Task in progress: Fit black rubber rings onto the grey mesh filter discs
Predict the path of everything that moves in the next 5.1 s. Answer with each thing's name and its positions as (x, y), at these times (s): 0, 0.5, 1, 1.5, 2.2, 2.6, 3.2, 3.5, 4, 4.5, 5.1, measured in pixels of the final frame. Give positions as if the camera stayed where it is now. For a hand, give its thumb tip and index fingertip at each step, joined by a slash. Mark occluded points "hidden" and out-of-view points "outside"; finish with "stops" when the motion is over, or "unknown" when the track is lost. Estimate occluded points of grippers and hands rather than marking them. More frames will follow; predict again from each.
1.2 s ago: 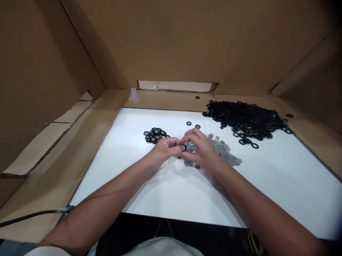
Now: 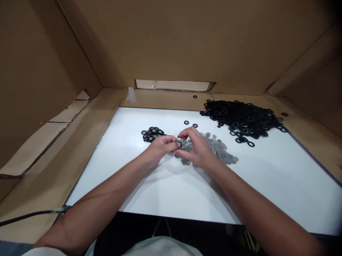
black rubber ring with mesh disc: (179, 144) (180, 144) (180, 145) (180, 145) (180, 145) (180, 145) (171, 134) hidden hidden hidden hidden
black rubber ring: hidden hidden hidden hidden hidden hidden hidden (233, 132) (210, 128) (176, 135) (175, 136)
left hand: (181, 145)/(178, 148) (181, 145)/(178, 148) (181, 145)/(177, 149) (181, 145)/(177, 149) (182, 145)/(179, 148) (181, 145)/(177, 148) (174, 134)/(171, 137) (159, 129)/(155, 129) (171, 135)/(173, 133) (176, 135)/(172, 139) (178, 137)/(174, 139)
right hand: (177, 149)/(179, 140) (178, 149)/(179, 141) (178, 149)/(180, 142) (177, 149)/(180, 143) (177, 150)/(178, 142) (176, 148)/(179, 141) (194, 136)/(200, 125) (233, 129)/(234, 130) (213, 132)/(211, 133) (186, 137)/(184, 136) (187, 138)/(187, 139)

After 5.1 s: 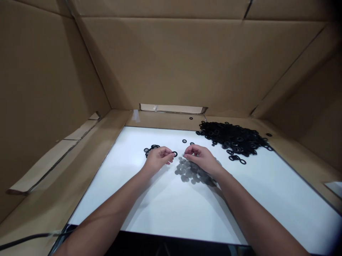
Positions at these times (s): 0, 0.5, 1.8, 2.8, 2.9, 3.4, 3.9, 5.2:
black rubber ring: (175, 154) (179, 155) (182, 158) stops
left hand: (177, 154)/(173, 156) (181, 158)/(177, 159) (178, 163)/(179, 167) (181, 164)/(181, 164) (182, 163)/(182, 164) stops
right hand: (185, 156)/(185, 156) (180, 156)/(180, 154) (181, 158)/(184, 162) (181, 162)/(186, 165) (181, 161)/(187, 164) (181, 160)/(185, 162) (182, 160)/(188, 163) (182, 159)/(185, 162)

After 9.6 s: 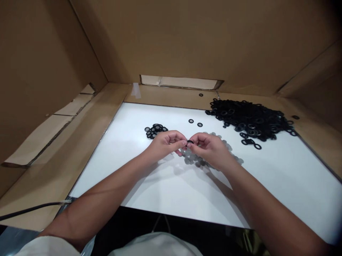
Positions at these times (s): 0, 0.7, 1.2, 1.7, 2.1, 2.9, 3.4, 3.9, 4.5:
right hand: (187, 145)/(191, 148) (187, 138)/(189, 143) (187, 140)/(190, 146) (187, 141)/(191, 147) (188, 145)/(190, 149) (188, 146)/(192, 149) (185, 140)/(187, 143) (187, 139)/(189, 142) (187, 144)/(193, 148)

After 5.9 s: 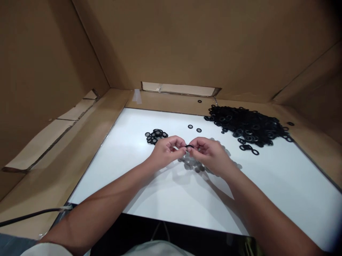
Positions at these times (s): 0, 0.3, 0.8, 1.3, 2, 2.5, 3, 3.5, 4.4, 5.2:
black rubber ring: (189, 147) (190, 150) (188, 145) (190, 148) (191, 129) (208, 74) (206, 78) (209, 71) (215, 72) (199, 57)
grey mesh filter disc: (189, 149) (189, 148) (188, 147) (190, 150) (191, 130) (206, 76) (206, 79) (208, 72) (215, 70) (199, 57)
left hand: (187, 150)/(184, 150) (188, 152)/(186, 151) (185, 146)/(184, 147) (185, 149)/(184, 149) (193, 130)/(187, 133) (211, 64)/(200, 75) (201, 68)/(197, 82) (199, 72)/(197, 82) unknown
right hand: (188, 149)/(191, 153) (189, 152)/(192, 156) (187, 146)/(189, 149) (190, 150)/(191, 153) (188, 125)/(193, 136) (213, 76)/(205, 90) (210, 75)/(202, 92) (220, 72)/(210, 82) unknown

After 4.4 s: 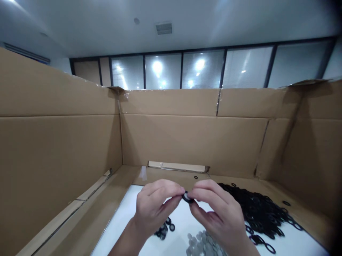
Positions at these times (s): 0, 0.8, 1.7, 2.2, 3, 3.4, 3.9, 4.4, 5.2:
black rubber ring: (188, 197) (182, 186) (178, 188) (178, 191) (183, 187) (183, 187) (182, 190) (180, 193) (183, 192)
grey mesh filter disc: (188, 196) (182, 186) (178, 189) (178, 192) (183, 187) (183, 187) (182, 190) (180, 193) (183, 192)
left hand: (178, 196)/(187, 194) (181, 187)/(182, 190) (182, 187)/(182, 190) (183, 193)/(178, 196) (178, 185)/(184, 192) (177, 182)/(179, 192) (181, 189)/(182, 195) (182, 193)/(187, 200) (180, 188)/(181, 193)
right hand: (195, 196)/(190, 200) (186, 193)/(182, 185) (185, 192)/(182, 187) (182, 191)/(180, 194) (186, 192)/(182, 183) (185, 192)/(184, 188) (181, 196)/(186, 191) (182, 197)/(180, 187) (180, 191)/(185, 192)

